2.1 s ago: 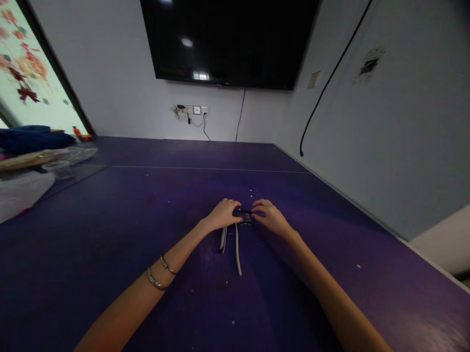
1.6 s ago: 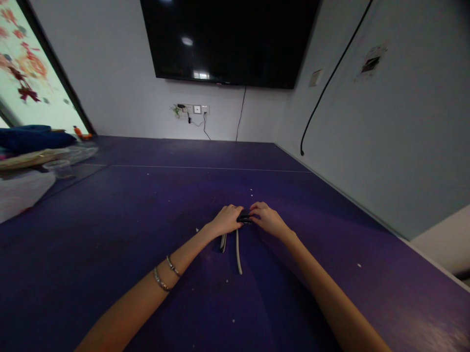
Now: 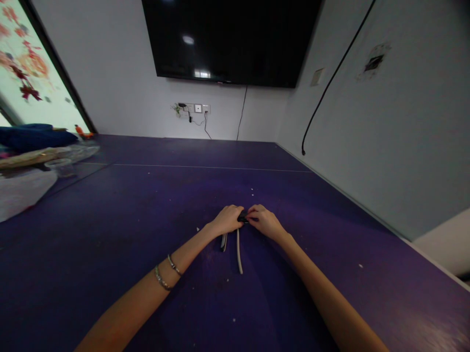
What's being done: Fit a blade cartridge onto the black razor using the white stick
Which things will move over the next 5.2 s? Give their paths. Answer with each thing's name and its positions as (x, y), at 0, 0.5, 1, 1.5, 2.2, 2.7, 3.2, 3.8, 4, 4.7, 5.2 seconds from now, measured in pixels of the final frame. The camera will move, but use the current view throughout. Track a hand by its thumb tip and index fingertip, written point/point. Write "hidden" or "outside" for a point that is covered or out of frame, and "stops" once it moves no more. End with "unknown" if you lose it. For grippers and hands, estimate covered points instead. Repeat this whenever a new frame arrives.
left hand: (242, 223)/(245, 212) (242, 223)/(244, 215) (242, 223)/(245, 216) (243, 203)/(240, 212) (241, 207)/(240, 213) (241, 209)/(242, 214) (244, 216)/(244, 209) (244, 224)/(247, 212) stops
right hand: (249, 219)/(245, 220) (247, 218)/(246, 221) (249, 217)/(247, 219) (251, 210)/(246, 210) (253, 211)/(248, 209) (252, 211)/(248, 211) (252, 212)/(251, 213) (251, 216)/(249, 217) stops

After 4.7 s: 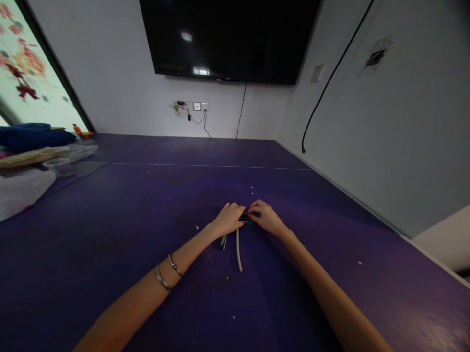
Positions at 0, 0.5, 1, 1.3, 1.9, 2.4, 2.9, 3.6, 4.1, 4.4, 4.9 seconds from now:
black and gray razor: (224, 240) (224, 240) (224, 240) (226, 228) (226, 215) (233, 214) (302, 213) (321, 227) stops
white stick: (238, 244) (238, 244) (238, 244) (238, 244) (238, 244) (238, 244) (238, 240) (238, 240) (252, 238) (260, 245) (327, 224)
left hand: (244, 222)/(247, 213) (245, 223)/(248, 211) (233, 212)/(229, 213) (233, 233)/(221, 237) (227, 223)/(221, 227) (236, 222)/(228, 223) (240, 239)/(232, 244) (239, 234)/(234, 239) (252, 234)/(246, 235) (261, 240)/(255, 240) (247, 224)/(245, 224)
right hand: (250, 215)/(247, 216) (251, 213)/(247, 214) (262, 204)/(257, 203) (263, 202)/(258, 201) (248, 202)/(247, 199) (232, 210)/(233, 208) (297, 208)/(293, 210) (319, 224)/(316, 223) (272, 221)/(269, 216) (260, 228)/(260, 223) (321, 211)/(315, 213)

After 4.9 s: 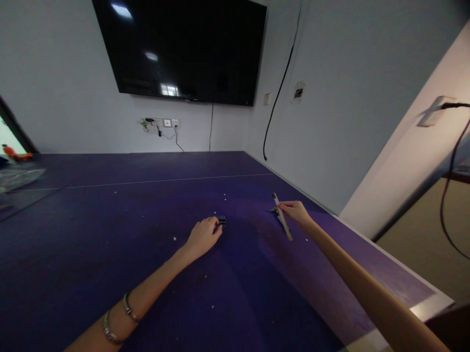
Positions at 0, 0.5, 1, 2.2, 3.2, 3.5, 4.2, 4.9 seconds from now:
white stick: (282, 216) (296, 222) (292, 224) hidden (288, 224) stops
blade cartridge pack: (221, 221) (220, 221) (221, 222) (230, 224) (296, 214) (296, 219) stops
left hand: (221, 227)/(219, 228) (220, 228)/(218, 213) (216, 228)/(217, 209) (225, 231)/(226, 213) (221, 234)/(220, 218) (219, 234)/(219, 220) (214, 235)/(214, 222) (201, 233)/(201, 222)
right hand: (277, 207)/(275, 209) (287, 213)/(288, 217) (286, 216)/(286, 219) (264, 224)/(257, 215) (300, 220)/(291, 208) (303, 222)/(292, 213) (301, 221)/(290, 210) (299, 220)/(287, 211)

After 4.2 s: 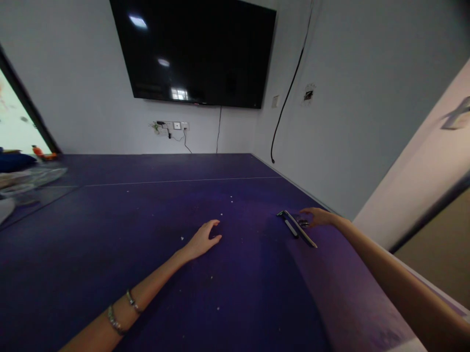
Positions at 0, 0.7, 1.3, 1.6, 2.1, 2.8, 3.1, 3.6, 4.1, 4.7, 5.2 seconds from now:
black and gray razor: (289, 225) (289, 225) (289, 225) (289, 225) (289, 225) (289, 225) (289, 225) (289, 225) (289, 225) (288, 225) (268, 217)
left hand: (220, 236)/(220, 223) (207, 234)/(207, 222) (174, 226)/(175, 218) (168, 225)/(167, 218) (168, 225)/(167, 218) (167, 226)/(167, 219) (167, 226)/(167, 219) (167, 226)/(168, 219) (167, 226)/(168, 219) (167, 226)/(167, 219) (187, 220)/(190, 219)
right hand: (310, 226)/(298, 214) (307, 225)/(295, 215) (258, 216)/(253, 207) (250, 221)/(250, 214) (250, 221)/(250, 215) (251, 221)/(250, 215) (251, 221)/(249, 215) (251, 221)/(250, 215) (259, 214)/(257, 208) (289, 227)/(292, 230) (271, 221)/(272, 225)

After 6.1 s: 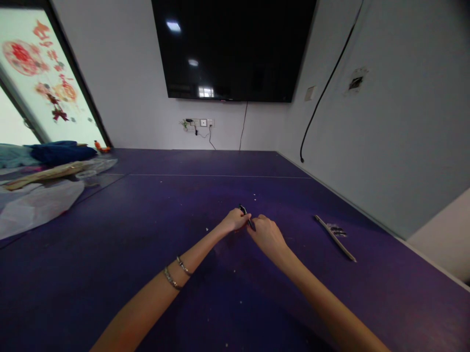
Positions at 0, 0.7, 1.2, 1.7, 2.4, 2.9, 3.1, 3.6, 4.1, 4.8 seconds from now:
black and gray razor: (248, 219) (229, 227) stops
white stick: (335, 239) (335, 239) (333, 237) (319, 233) (239, 227) stops
left hand: (250, 214)/(244, 228) (233, 221)/(229, 224) (232, 229)/(224, 234) (231, 229)/(226, 235) (231, 229)/(227, 233) (232, 229)/(227, 234) (230, 224)/(226, 230) (217, 214)/(216, 222) (217, 216)/(216, 223) (218, 217)/(217, 225)
right hand: (250, 224)/(252, 226) (301, 232)/(300, 237) (332, 238)/(341, 246) (316, 235)/(321, 244) (238, 230)/(241, 234) (236, 230)/(242, 234) (246, 223)/(252, 228) (327, 224)/(327, 217) (343, 236)/(333, 222) (334, 232)/(326, 222)

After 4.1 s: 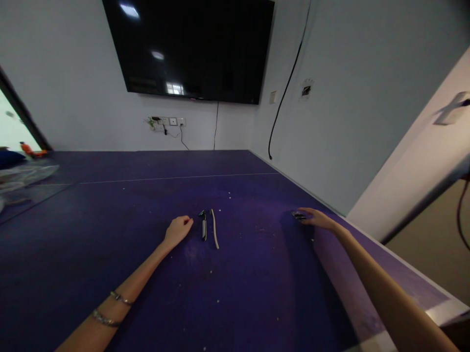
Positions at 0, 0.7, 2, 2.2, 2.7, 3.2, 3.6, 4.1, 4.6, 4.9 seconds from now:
blade cartridge pack: (300, 215) (294, 214) (224, 222) stops
left hand: (192, 220)/(191, 228) (193, 221)/(192, 229) (193, 224)/(193, 230) (193, 224)/(193, 229) (194, 224)/(193, 230) (185, 216)/(185, 222) (170, 217)/(166, 210) (171, 218)/(168, 211) (176, 215)/(173, 214) (206, 222)/(201, 226)
right hand: (304, 221)/(296, 211) (297, 220)/(291, 212) (226, 227)/(222, 214) (226, 227)/(222, 214) (226, 227)/(222, 214) (238, 214)/(235, 206) (257, 214)/(257, 208) stops

